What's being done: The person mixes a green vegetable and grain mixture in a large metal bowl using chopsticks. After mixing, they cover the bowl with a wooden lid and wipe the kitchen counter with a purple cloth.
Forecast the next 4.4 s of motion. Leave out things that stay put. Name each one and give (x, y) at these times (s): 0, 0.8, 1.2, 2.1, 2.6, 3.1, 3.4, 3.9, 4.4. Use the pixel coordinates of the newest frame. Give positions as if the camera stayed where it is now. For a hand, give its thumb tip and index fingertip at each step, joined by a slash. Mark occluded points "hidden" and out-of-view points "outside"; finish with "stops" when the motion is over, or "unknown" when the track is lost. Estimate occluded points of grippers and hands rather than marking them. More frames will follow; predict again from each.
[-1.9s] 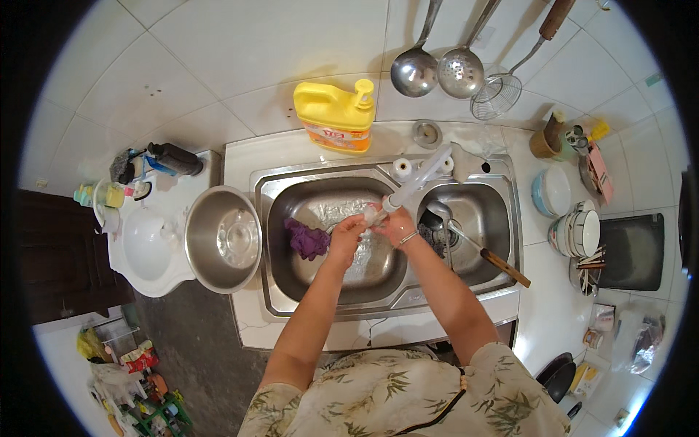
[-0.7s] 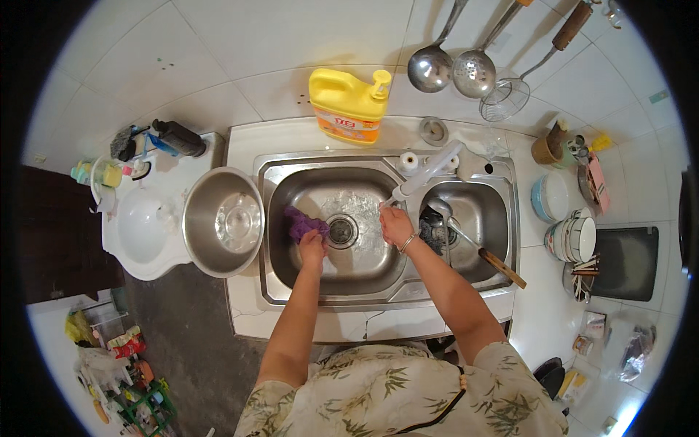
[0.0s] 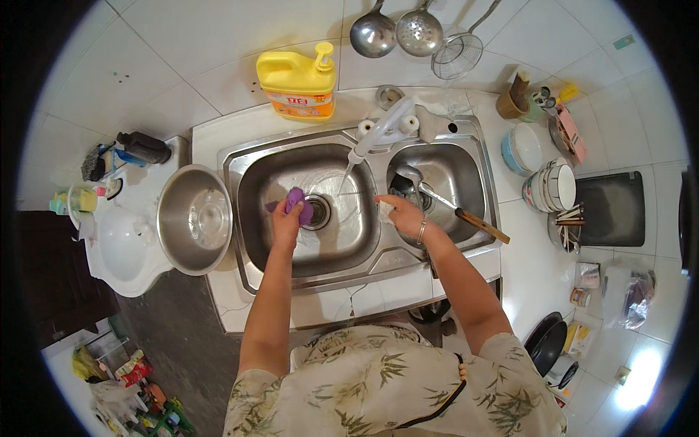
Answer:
purple cloth: (296, 204) (323, 197) (332, 181) (332, 185) (342, 196) (338, 202) (340, 195) (345, 188) (338, 184)
small white rag: (386, 209) (386, 244) stops
left hand: (298, 201)/(299, 199) (302, 181)/(308, 172) (304, 163)/(325, 157) (320, 173)/(325, 166) (322, 197)/(331, 201) (327, 192)/(336, 187) (322, 182)/(334, 175) (334, 189)/(344, 183) (327, 187)/(329, 178)
right hand: (386, 211)/(378, 203) (401, 224)/(407, 217) (347, 184)/(336, 181) (350, 193)/(350, 183) (358, 169)/(354, 159) (347, 201)/(351, 202) (356, 185)/(346, 172) (365, 181)/(355, 167) (367, 143)/(368, 122)

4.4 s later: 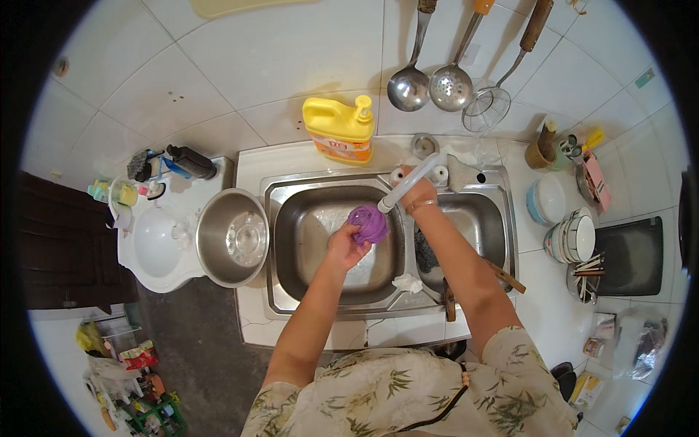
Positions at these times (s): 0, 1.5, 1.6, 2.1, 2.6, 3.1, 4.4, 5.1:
purple cloth: (368, 224) (365, 246) (366, 249) (355, 231) (335, 244) (354, 260) (357, 261) (354, 253)
left hand: (357, 225)/(361, 217) (367, 255)/(361, 247) (367, 258)/(362, 249) (353, 250)/(354, 245) (341, 252)/(351, 250) (362, 273)/(363, 266) (365, 270)/(359, 258) (352, 262)/(350, 246)
right hand: (399, 188)/(401, 168) (371, 253)/(374, 243) (370, 257)/(376, 250) (359, 247)/(366, 247) (369, 259)/(359, 229) (363, 253)/(357, 247) (366, 263)/(366, 258) (360, 260)/(357, 251)

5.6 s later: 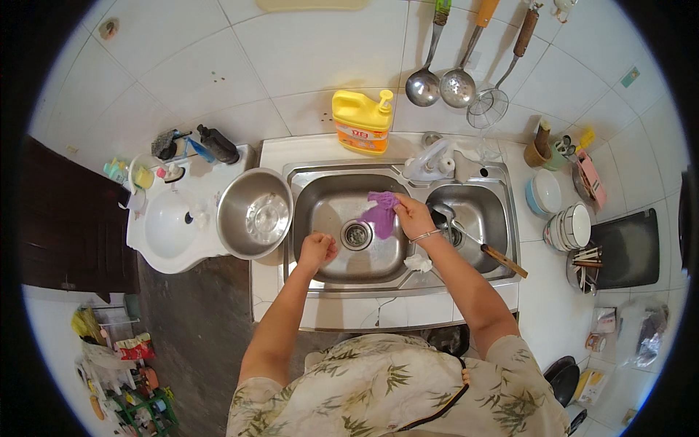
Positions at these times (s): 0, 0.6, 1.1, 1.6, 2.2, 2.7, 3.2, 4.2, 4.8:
purple cloth: (381, 213) (383, 215) (368, 217) (354, 271) (348, 303) (344, 290) (319, 289) (285, 239) (319, 187)
large stainless steel bowl: (255, 214) (255, 214) (255, 214) (255, 214) (255, 214) (255, 214) (257, 214) (206, 193) (209, 207)
left hand: (333, 236)/(337, 238) (358, 223)/(361, 221) (326, 208)/(333, 207) (320, 245)/(341, 248) (309, 304)/(311, 281) (331, 305)/(332, 284) (263, 247)/(276, 252) (218, 230)/(222, 228) (224, 247)/(227, 245)
right hand: (395, 207)/(390, 197) (415, 186)/(398, 185) (407, 203)/(405, 217) (400, 243)/(403, 224) (401, 312)/(406, 297) (345, 298)/(356, 279) (314, 298)/(331, 280) (282, 250)/(296, 236) (342, 188)/(344, 177)

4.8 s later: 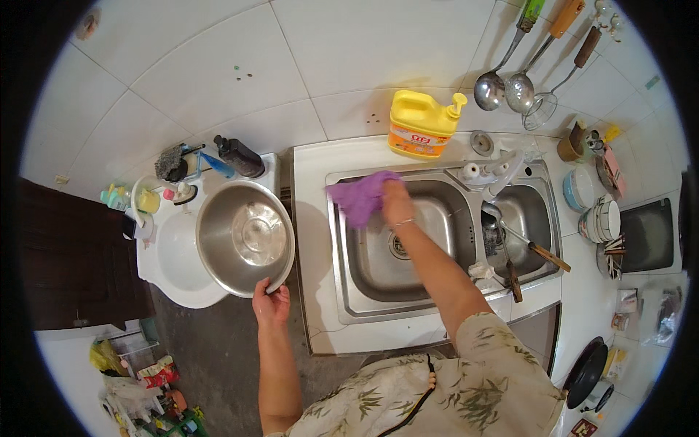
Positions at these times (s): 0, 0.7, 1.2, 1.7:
purple cloth: (362, 196) (364, 161) (318, 249) (364, 329)
large stainless steel bowl: (246, 239) (230, 243) (254, 227) (295, 229)
left hand: (266, 279)/(268, 276) (256, 283)/(259, 279) (268, 266)/(276, 264) (289, 250)/(304, 254)
right hand: (388, 196)/(388, 183) (344, 175)/(353, 158) (306, 283)/(305, 260) (360, 352)/(362, 329)

